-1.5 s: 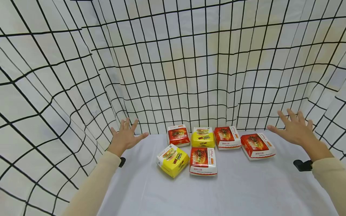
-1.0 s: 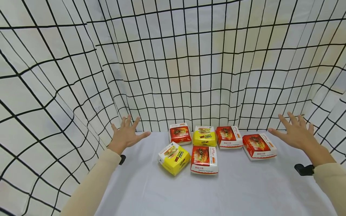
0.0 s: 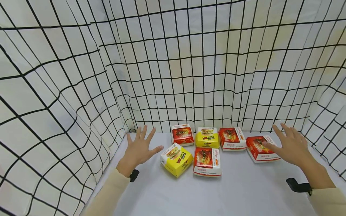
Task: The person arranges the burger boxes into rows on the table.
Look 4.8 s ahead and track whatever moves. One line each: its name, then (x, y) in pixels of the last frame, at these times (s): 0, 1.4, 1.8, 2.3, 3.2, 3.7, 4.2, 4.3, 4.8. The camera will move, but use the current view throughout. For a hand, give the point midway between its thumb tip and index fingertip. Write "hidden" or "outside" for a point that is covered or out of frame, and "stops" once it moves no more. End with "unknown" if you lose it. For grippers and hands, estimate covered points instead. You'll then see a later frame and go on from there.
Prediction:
left hand: (153, 137) (167, 137) (165, 140) (160, 145) (162, 155) (162, 155) (161, 156) (161, 155) (160, 153)
right hand: (260, 133) (180, 149) (176, 149) (177, 150) (179, 156) (179, 158) (179, 158) (179, 158) (179, 163)

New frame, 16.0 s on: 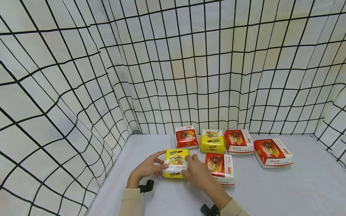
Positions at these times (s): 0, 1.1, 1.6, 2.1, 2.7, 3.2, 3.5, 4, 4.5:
left hand: (161, 158) (161, 158) (159, 157) (156, 149) (159, 139) (164, 137) (165, 135) (169, 135) (171, 134)
right hand: (176, 164) (177, 165) (178, 163) (187, 154) (197, 141) (190, 135) (188, 134) (185, 133) (181, 136)

